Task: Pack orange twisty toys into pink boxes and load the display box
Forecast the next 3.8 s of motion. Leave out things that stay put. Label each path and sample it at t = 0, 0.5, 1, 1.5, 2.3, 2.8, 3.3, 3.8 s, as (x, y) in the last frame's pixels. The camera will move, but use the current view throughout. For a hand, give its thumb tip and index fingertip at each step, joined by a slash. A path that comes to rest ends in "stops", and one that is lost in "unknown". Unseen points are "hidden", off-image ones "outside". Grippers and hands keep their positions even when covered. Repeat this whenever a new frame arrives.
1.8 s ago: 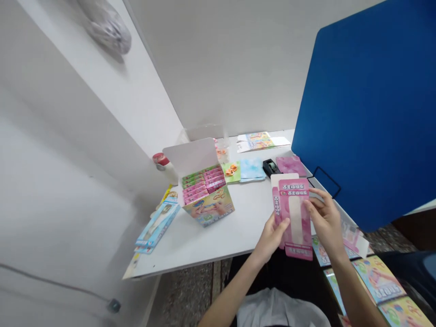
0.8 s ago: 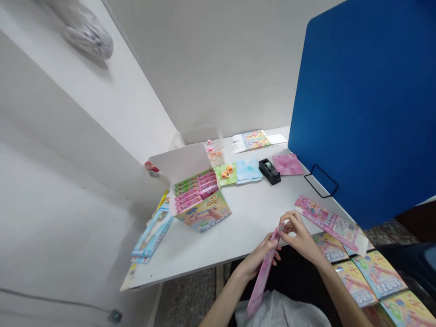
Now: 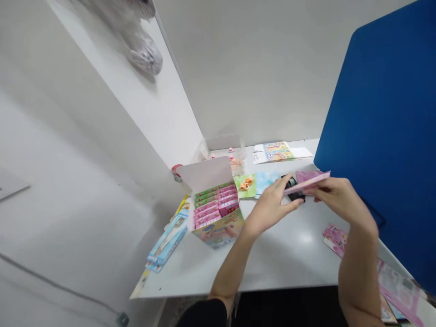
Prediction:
pink window box: (307, 183) (292, 175) (282, 180) (286, 192) (279, 204) (280, 198) (277, 202) (275, 200)
left hand: (303, 202)/(298, 174) (277, 188)/(283, 173) (279, 192)/(287, 180) (290, 189)/(273, 165) (279, 184)/(276, 174) (281, 191)/(276, 176) (278, 185)/(273, 173) (281, 186)/(276, 175)
right hand: (305, 188)/(302, 193) (283, 179)/(285, 186) (289, 174)/(290, 171) (299, 169)/(297, 158) (291, 175)/(288, 173) (287, 174)/(277, 169) (293, 167)/(281, 168) (288, 170)/(283, 171)

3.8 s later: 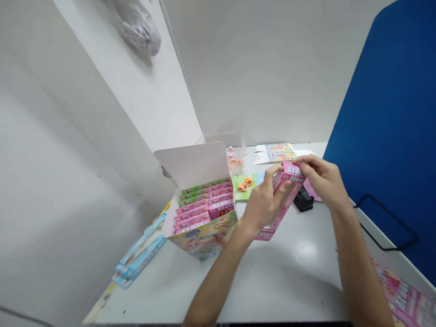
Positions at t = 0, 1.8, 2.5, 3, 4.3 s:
pink window box: (282, 200) hidden (274, 240) stops
pink insert card with white back: (314, 190) (319, 185) (284, 157) (303, 162) (291, 168)
right hand: (299, 163)/(292, 164) (327, 188)/(319, 184) (317, 161)/(324, 140) (333, 164)/(325, 163) (324, 170)/(309, 170)

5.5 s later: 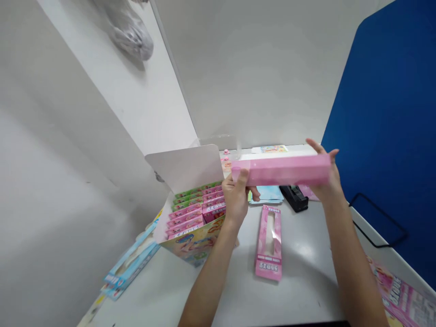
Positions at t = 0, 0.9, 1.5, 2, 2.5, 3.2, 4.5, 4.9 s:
pink insert card with white back: (281, 168) (283, 157) (274, 162) (273, 179) (272, 190) (275, 185) (273, 189) (268, 195)
left hand: (245, 169)/(250, 184) (292, 196)/(275, 161) (267, 173)/(265, 188) (258, 194)/(249, 185) (248, 201)/(245, 191) (241, 209)/(245, 207) (264, 210)/(250, 194) (260, 206)/(257, 206)
right hand: (327, 151)/(300, 143) (310, 151)/(310, 149) (303, 161)/(298, 173) (289, 186)/(290, 178) (290, 194)/(289, 192) (298, 190)/(294, 192) (290, 196)/(291, 198) (286, 197)/(286, 202)

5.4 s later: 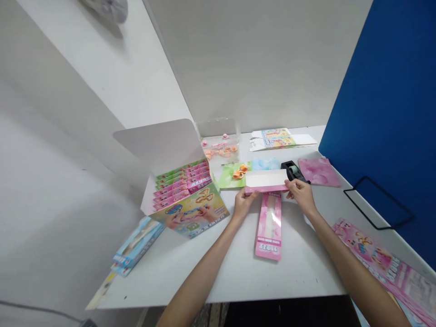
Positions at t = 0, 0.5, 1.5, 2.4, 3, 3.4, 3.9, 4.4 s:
left hand: (259, 191)/(255, 193) (260, 191)/(258, 188) (251, 188)/(254, 191) (245, 183)/(245, 188) (251, 183)/(248, 189) stops
right hand: (285, 180)/(287, 190) (286, 179)/(292, 195) (285, 182)/(288, 191) (271, 203)/(274, 203) (277, 234)/(281, 228) (280, 234)/(285, 228) (280, 239)/(285, 228) (279, 240)/(284, 230)

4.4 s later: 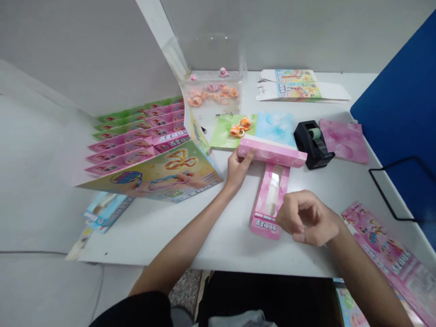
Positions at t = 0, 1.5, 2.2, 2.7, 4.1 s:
right hand: (293, 248)/(302, 232) (297, 255)/(303, 234) (303, 264)/(299, 237) (302, 257)/(299, 233) (291, 245)/(300, 229)

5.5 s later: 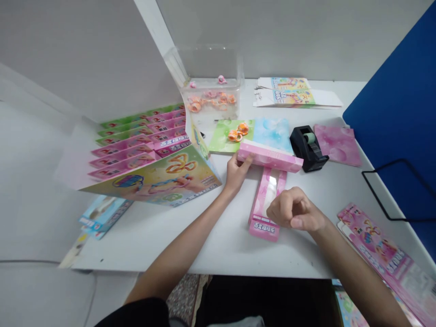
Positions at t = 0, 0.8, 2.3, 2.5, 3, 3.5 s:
pink insert card with white back: (270, 156) (271, 156) (263, 163) (265, 159) (266, 161) (264, 166)
left hand: (256, 153)/(250, 158) (255, 153)/(249, 161) (263, 164)/(262, 162) (270, 171)/(264, 163) (261, 164)/(252, 158) (262, 165)/(258, 154)
right hand: (290, 230)/(293, 228) (295, 211)/(294, 225) (296, 151)/(293, 168) (298, 151)/(295, 167) (275, 170)/(280, 148) (268, 175)/(276, 146)

